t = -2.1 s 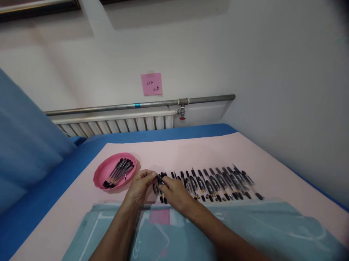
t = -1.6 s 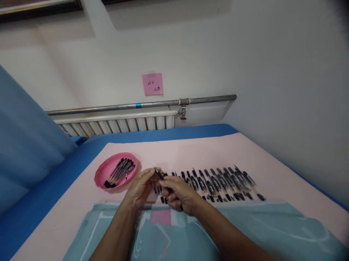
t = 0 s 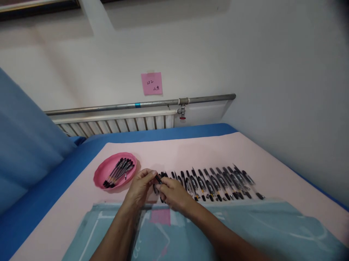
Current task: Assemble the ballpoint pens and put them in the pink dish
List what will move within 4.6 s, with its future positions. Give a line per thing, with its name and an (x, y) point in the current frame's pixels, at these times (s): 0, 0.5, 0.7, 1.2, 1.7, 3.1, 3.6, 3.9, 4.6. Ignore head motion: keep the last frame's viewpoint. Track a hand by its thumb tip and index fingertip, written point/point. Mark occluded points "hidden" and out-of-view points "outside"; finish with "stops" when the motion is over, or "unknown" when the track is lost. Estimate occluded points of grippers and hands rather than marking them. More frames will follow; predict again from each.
black and clear ballpoint pen: (162, 183) (164, 182) (163, 183) (165, 177) (164, 180) (162, 179) (167, 173) (168, 172) (161, 179)
clear pen cap with black clip: (155, 189) (155, 189) (155, 189) (155, 189) (155, 189) (155, 189) (155, 189) (155, 185) (141, 166)
left hand: (158, 171)/(156, 175) (151, 166)/(154, 168) (156, 170)/(156, 171) (160, 172)/(163, 167) (155, 168)/(158, 166) (153, 169)/(153, 170) (155, 171)/(156, 173) (156, 185)/(153, 186) (140, 165)/(139, 166)
right hand: (159, 185)/(160, 189) (159, 181)/(162, 188) (160, 182)/(158, 186) (162, 178)/(158, 178) (160, 182)/(159, 189) (161, 182)/(163, 186) (165, 174)/(168, 177) (167, 172)/(171, 176) (161, 179)/(158, 183)

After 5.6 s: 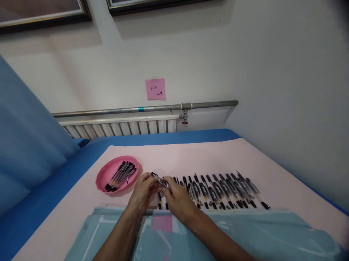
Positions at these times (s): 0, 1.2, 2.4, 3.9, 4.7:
black and clear ballpoint pen barrel: (159, 199) (159, 199) (170, 178) (163, 182) (161, 183)
thin black ink refill: hidden hidden (158, 190) (143, 172) (142, 169)
left hand: (158, 177)/(154, 178) (144, 175)/(143, 177) (157, 182)/(156, 186) (144, 169)/(143, 172) (141, 167)/(140, 169)
right hand: (165, 188)/(160, 183) (167, 184)/(163, 179) (171, 180)/(167, 174) (166, 182)/(161, 183) (164, 184)/(159, 185)

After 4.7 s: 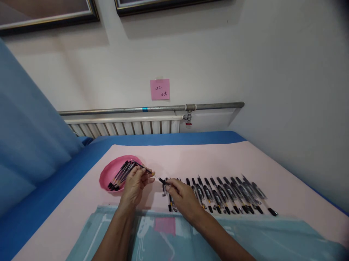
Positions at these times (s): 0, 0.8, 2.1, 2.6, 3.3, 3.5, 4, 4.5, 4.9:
thin black ink refill: (147, 170) (160, 167) hidden hidden hidden hidden hidden hidden hidden
small silver pen tip: (164, 195) (164, 195) (156, 176) (160, 177) (160, 175) (160, 175) hidden hidden hidden
left hand: (146, 167)/(144, 169) (159, 176)/(161, 174) (154, 173)/(154, 171) (160, 174)/(160, 174) (163, 175)/(163, 177) (160, 171)/(163, 172) (161, 173)/(162, 177) (163, 175)/(162, 178) (163, 176)/(162, 179)

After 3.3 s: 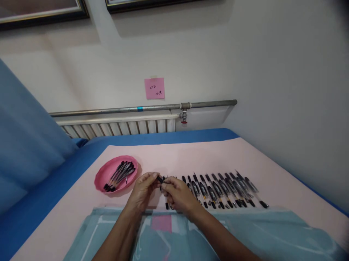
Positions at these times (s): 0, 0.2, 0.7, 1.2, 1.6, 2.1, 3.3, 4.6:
clear pen cap with black clip: (160, 187) (160, 187) (160, 187) (160, 187) (160, 187) (160, 187) (145, 171) (157, 179)
left hand: (158, 174)/(158, 176) (155, 170)/(159, 171) (156, 172)/(157, 176) (158, 174)/(157, 177) (158, 175)/(157, 178) (158, 175)/(158, 178) (145, 171)/(144, 170) (162, 179)/(157, 182)

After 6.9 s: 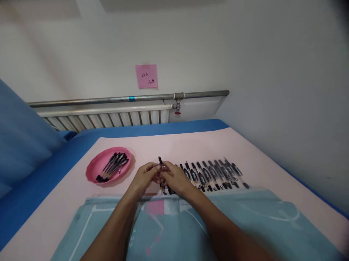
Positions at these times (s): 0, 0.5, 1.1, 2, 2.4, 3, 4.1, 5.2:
black and clear ballpoint pen barrel: (162, 167) (173, 161) (170, 162) (159, 173) (159, 173) (166, 166) (173, 165) (160, 174)
thin black ink refill: hidden (158, 172) (151, 173) (136, 160) (137, 160) (155, 154) (165, 157) hidden
small silver pen tip: hidden hidden (164, 193) (164, 193) (164, 193) (164, 193) (166, 191) (150, 171)
left hand: (161, 167)/(162, 169) (159, 178)/(163, 177) (148, 177)/(147, 180) (139, 158)/(138, 161) (140, 159)/(138, 162) (153, 166)/(154, 168) (162, 189)/(164, 190) (149, 170)/(148, 169)
right hand: (162, 172)/(158, 166) (172, 164)/(167, 161) (168, 162)/(166, 166) (158, 173)/(156, 178) (158, 173)/(157, 177) (162, 167)/(160, 168) (166, 163)/(163, 164) (159, 175)/(156, 176)

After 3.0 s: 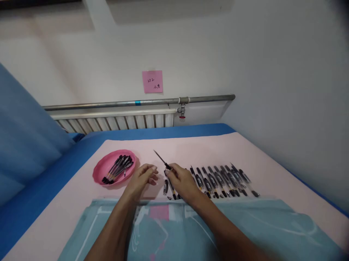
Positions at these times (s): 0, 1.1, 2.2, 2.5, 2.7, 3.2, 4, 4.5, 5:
black and clear ballpoint pen barrel: (171, 170) (177, 169) (165, 178) (164, 178) (163, 177) (165, 178) (163, 174) (164, 174) (162, 177)
thin black ink refill: (160, 158) (170, 160) hidden hidden hidden hidden hidden hidden hidden
small silver pen tip: (169, 198) (170, 196) (155, 175) (155, 173) (155, 172) (157, 172) (154, 168) stops
left hand: (158, 170)/(159, 172) (166, 194)/(169, 195) (155, 174)/(153, 172) (156, 171)/(153, 173) (155, 169)/(153, 174) (158, 169)/(157, 172) (154, 166)/(153, 169) stops
right hand: (167, 171)/(165, 172) (171, 167)/(168, 168) (164, 179)/(161, 179) (163, 178)/(161, 178) (162, 178)/(160, 179) (162, 177)/(161, 183) (165, 177)/(160, 175) (166, 175)/(164, 178) (163, 177)/(163, 178)

